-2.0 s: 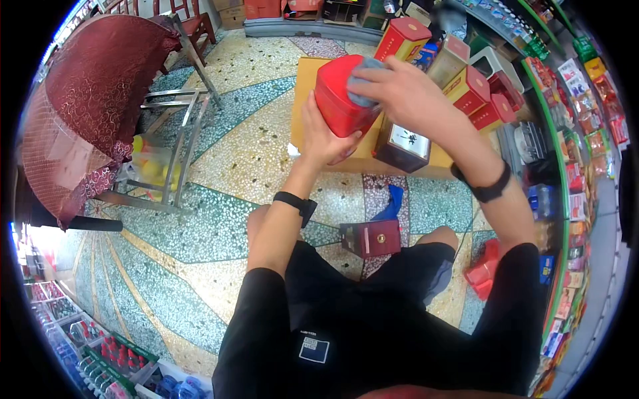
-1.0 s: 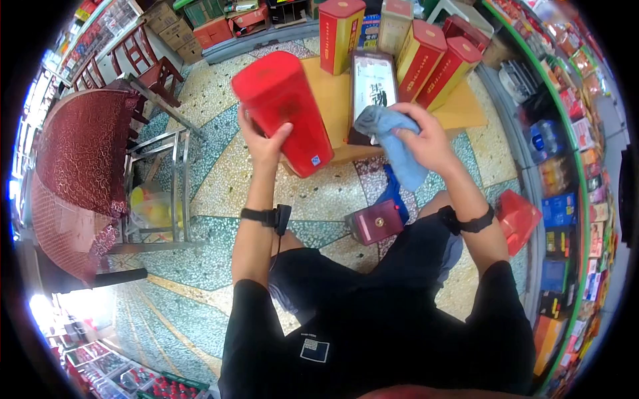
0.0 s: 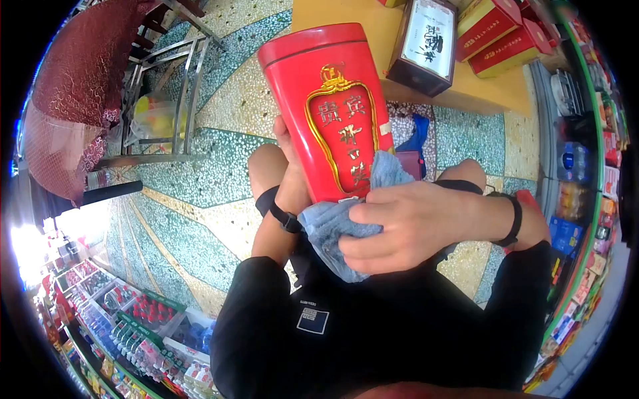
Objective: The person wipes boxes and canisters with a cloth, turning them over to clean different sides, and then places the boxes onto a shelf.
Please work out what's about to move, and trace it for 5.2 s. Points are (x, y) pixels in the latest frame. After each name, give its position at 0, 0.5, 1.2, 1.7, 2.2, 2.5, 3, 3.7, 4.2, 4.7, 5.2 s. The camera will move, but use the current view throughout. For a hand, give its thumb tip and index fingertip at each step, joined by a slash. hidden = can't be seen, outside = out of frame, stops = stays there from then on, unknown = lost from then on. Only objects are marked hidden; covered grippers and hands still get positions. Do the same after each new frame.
red canister with gold dragon: hidden hidden hidden hidden (345, 144) (371, 176) hidden hidden hidden (462, 180) (510, 214)
light blue cloth: (344, 221) (344, 220) (339, 204) (357, 231) (359, 227) (381, 80) (449, 207) (485, 99) (461, 80) stops
right hand: (367, 243)/(362, 243) (365, 243)/(354, 244) (367, 190)/(355, 188) (377, 233)/(365, 233) (378, 239)/(364, 239) (377, 87)/(365, 83) (464, 218)/(459, 189) (489, 81)/(492, 77) (470, 78)/(475, 65) (495, 131)/(443, 78) (510, 251)/(499, 154)

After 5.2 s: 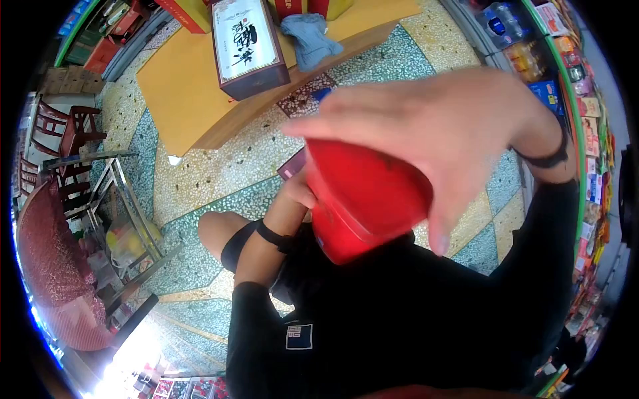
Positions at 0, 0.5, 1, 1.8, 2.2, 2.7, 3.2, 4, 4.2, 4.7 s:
red canister with gold dragon: (359, 204) (457, 166) (439, 94) (417, 104) (436, 102) stops
light blue cloth: (310, 40) (310, 40) (310, 40) (310, 40) (300, 37) (304, 38) (110, 66) (95, 137) (148, 42) (215, 15)
maroon box with white calligraphy panel: (248, 45) (248, 45) (248, 45) (204, 79) (151, 86) (138, 93) (150, 94) (169, 59) (164, 94) (163, 85)
right hand: (425, 222)/(304, 135) (520, 209)/(496, 106) (461, 103)/(450, 56) (428, 111)/(425, 70) (310, 52)/(300, 20) (307, 42)/(303, 21) (124, 54)/(106, 44) (117, 119)/(106, 117) (164, 29)/(149, 27) (232, 3)/outside

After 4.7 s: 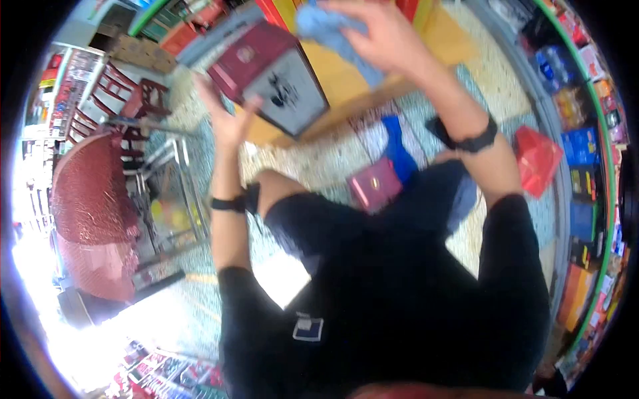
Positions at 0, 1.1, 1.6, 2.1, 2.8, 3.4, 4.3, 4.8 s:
light blue cloth: (334, 35) (425, 112) (434, 117) (439, 124) (466, 133) (460, 125) (298, 1) (300, 21)
maroon box with white calligraphy panel: (272, 78) (361, 121) (367, 136) (363, 148) (357, 149) stops
yellow tin with red lid: outside outside outside outside outside (360, 17) (312, 39) (320, 46)
left hand: (259, 93)/(195, 70) (359, 148)/(360, 100) (367, 153)/(362, 121) (360, 161)/(354, 136) (404, 6)/outside (362, 32)/(328, 10) (343, 49)/(295, 36) (344, 53)/(299, 35)
right hand: (349, 29)/(333, 7) (432, 105)/(429, 91) (440, 111)/(439, 96) (446, 117)/(446, 106) (474, 128)/(473, 119) (469, 120)/(468, 111) (312, 3)/outside (319, 13)/(298, 8)

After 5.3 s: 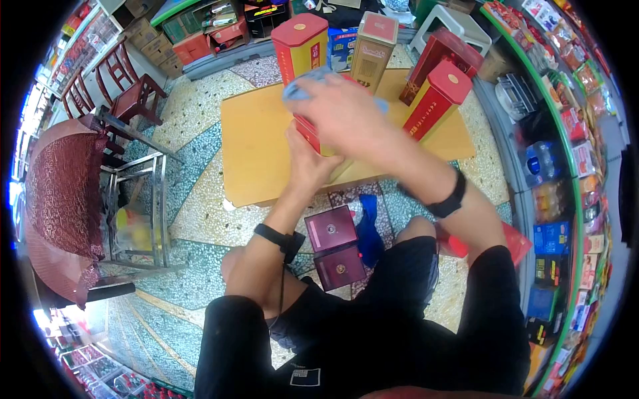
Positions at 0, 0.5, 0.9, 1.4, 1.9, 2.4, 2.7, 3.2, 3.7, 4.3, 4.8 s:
light blue cloth: (305, 87) (381, 68) (306, 99) (321, 74) (430, 116) (341, 106) (359, 224) (406, 217) (403, 219) (397, 215) (400, 212)
yellow tin with red lid: (315, 135) (335, 121) (341, 111) (321, 129) (325, 129) (330, 163) (308, 146) (295, 148) (266, 163) (255, 132) (254, 132)
left hand: (348, 146)/(311, 113) (347, 147)/(305, 113) (346, 150)/(315, 113) (343, 146)/(303, 111) (330, 128)/(303, 105) (306, 117)/(316, 120) (280, 110)/(294, 110) (258, 111)/(276, 106) (228, 149)/(229, 131) (240, 141)/(215, 126) (216, 158)/(204, 152)
right hand: (320, 105)/(299, 97) (389, 74)/(376, 65) (329, 130)/(302, 122) (324, 98)/(307, 92) (438, 126)/(426, 99) (343, 138)/(330, 118) (370, 245)/(353, 233) (415, 218)/(407, 197) (411, 215)/(408, 203) (407, 211)/(403, 200) (411, 208)/(406, 196)

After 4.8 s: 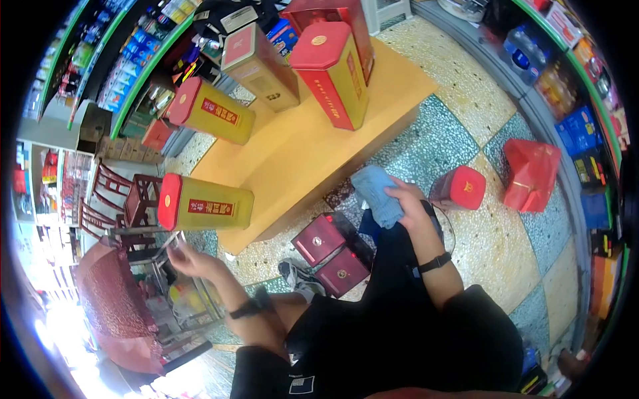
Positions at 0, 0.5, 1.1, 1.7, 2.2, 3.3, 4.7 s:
light blue cloth: (377, 195) (419, 190) (281, 63) (265, 120) (388, 71) (377, 111) (377, 110)
yellow tin with red lid: (332, 74) (330, 71) (310, 116) (320, 102) (316, 107) (224, 182) (225, 183)
left hand: (183, 238)/(176, 236) (358, 77)/(302, 72) (339, 127)/(290, 108) (337, 128)/(290, 110) (338, 129)/(292, 112) (246, 175)/(210, 194) (197, 104)/(169, 71)
right hand: (385, 187)/(380, 174) (429, 184)/(424, 168) (309, 61)/(289, 36) (293, 126)/(270, 122) (391, 63)/(376, 56) (380, 120)/(373, 106) (378, 125)/(371, 107)

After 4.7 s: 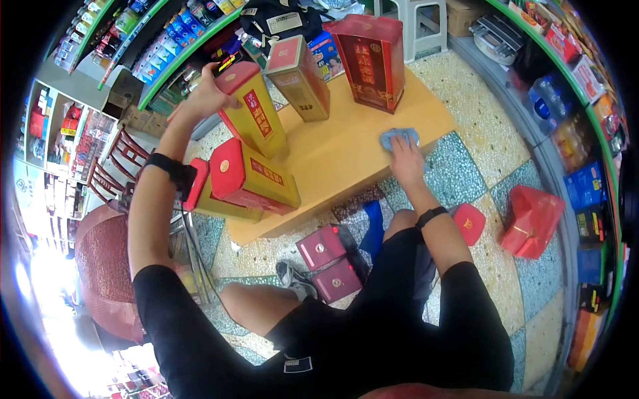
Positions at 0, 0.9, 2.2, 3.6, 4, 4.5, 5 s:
light blue cloth: (398, 139) (398, 139) (305, 124) (395, 124) (350, 101) (432, 144) (408, 130)
yellow tin with red lid: (251, 108) (343, 152) (340, 158) (344, 142) (343, 145) (315, 135) (274, 131)
left hand: (237, 101)/(216, 63) (334, 157)/(309, 107) (353, 164)/(314, 130) (351, 165)/(317, 134) (350, 164)/(317, 134) (341, 154)/(297, 142) (305, 130)/(264, 156)
right hand: (397, 153)/(394, 135) (396, 146)/(391, 136) (328, 120)/(307, 111) (407, 120)/(378, 113) (371, 95)/(340, 83) (438, 134)/(425, 122) (406, 141)/(399, 129)

